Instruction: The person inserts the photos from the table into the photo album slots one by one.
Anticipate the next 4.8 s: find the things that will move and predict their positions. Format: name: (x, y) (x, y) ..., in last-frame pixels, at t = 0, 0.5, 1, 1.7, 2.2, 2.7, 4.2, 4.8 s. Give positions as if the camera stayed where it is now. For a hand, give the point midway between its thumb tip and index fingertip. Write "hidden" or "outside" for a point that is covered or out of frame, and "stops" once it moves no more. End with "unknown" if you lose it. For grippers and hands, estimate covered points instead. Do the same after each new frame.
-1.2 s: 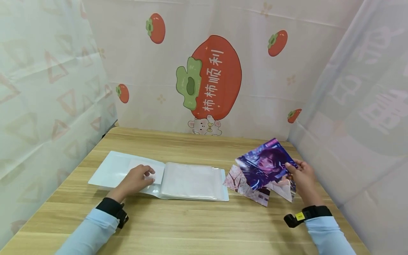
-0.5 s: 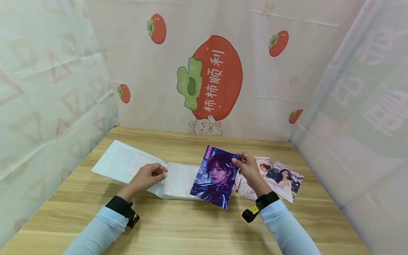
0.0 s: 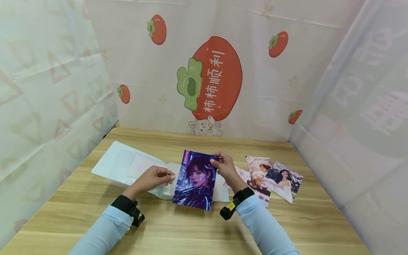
purple neon portrait photo: (196, 180) (185, 185) (182, 168) (185, 168) (194, 170) (195, 177) (175, 175) (174, 175)
left hand: (170, 179) (167, 183) (163, 174) (164, 173) (140, 173) unknown
right hand: (208, 159) (197, 162) (203, 168) (197, 179) (212, 169) (212, 167) (187, 151) (187, 150)

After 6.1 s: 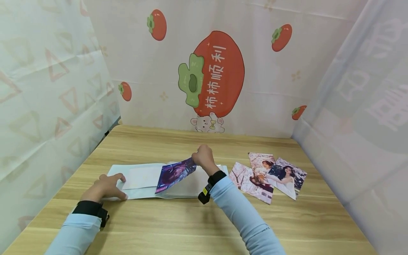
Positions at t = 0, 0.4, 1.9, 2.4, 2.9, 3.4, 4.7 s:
purple neon portrait photo: (175, 174) (171, 174) (153, 181) (148, 181) (142, 181) (135, 181) (136, 181)
right hand: (194, 157) (189, 158) (173, 174) (168, 178) (160, 181) (148, 180) (196, 181)

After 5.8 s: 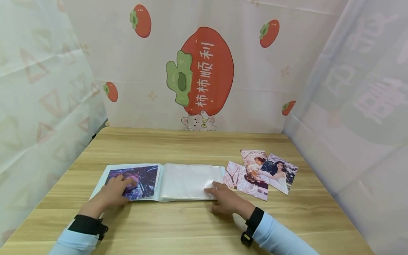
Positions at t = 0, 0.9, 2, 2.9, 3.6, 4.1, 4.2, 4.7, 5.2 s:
photo of woman in white dress: (277, 173) (277, 173) (277, 173) (278, 173) (276, 174) (279, 173) (283, 173) (283, 172) (256, 167)
right hand: (205, 200) (211, 194) (286, 178) (286, 181) (285, 183) (291, 182) (294, 181) (296, 179) unknown

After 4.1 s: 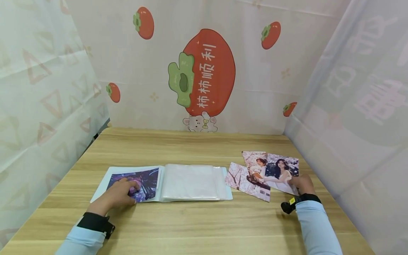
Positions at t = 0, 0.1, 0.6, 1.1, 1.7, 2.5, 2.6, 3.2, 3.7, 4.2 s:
photo of woman in white dress: (282, 174) (285, 173) (286, 172) (259, 167) (220, 161) (194, 172) (191, 174) (186, 181) (186, 183) (182, 179)
left hand: (133, 198) (133, 198) (133, 197) (136, 191) (153, 184) (169, 164) (169, 162) (168, 163) (168, 165) (161, 162)

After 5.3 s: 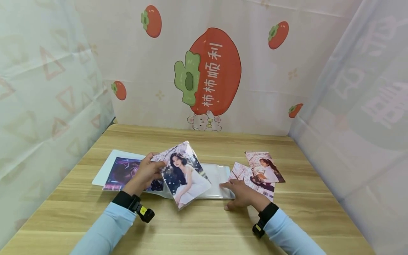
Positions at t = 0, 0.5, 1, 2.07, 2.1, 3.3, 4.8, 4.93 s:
photo of woman in white dress: (182, 174) (147, 164) (137, 165) (145, 167) (145, 167) (152, 171) (173, 176) (174, 176)
left hand: (160, 160) (124, 159) (113, 163) (122, 166) (122, 166) (128, 166) (144, 174) (145, 174)

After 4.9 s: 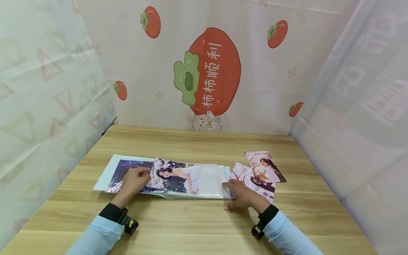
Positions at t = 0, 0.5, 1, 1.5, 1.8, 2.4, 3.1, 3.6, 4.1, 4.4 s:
photo of woman in white dress: (174, 176) (180, 178) (189, 178) (193, 179) (194, 178) (194, 178) (193, 179) (191, 180) stops
left hand: (145, 175) (151, 179) (161, 180) (165, 183) (165, 183) (169, 188) (170, 191) (168, 191) (166, 189) (165, 189)

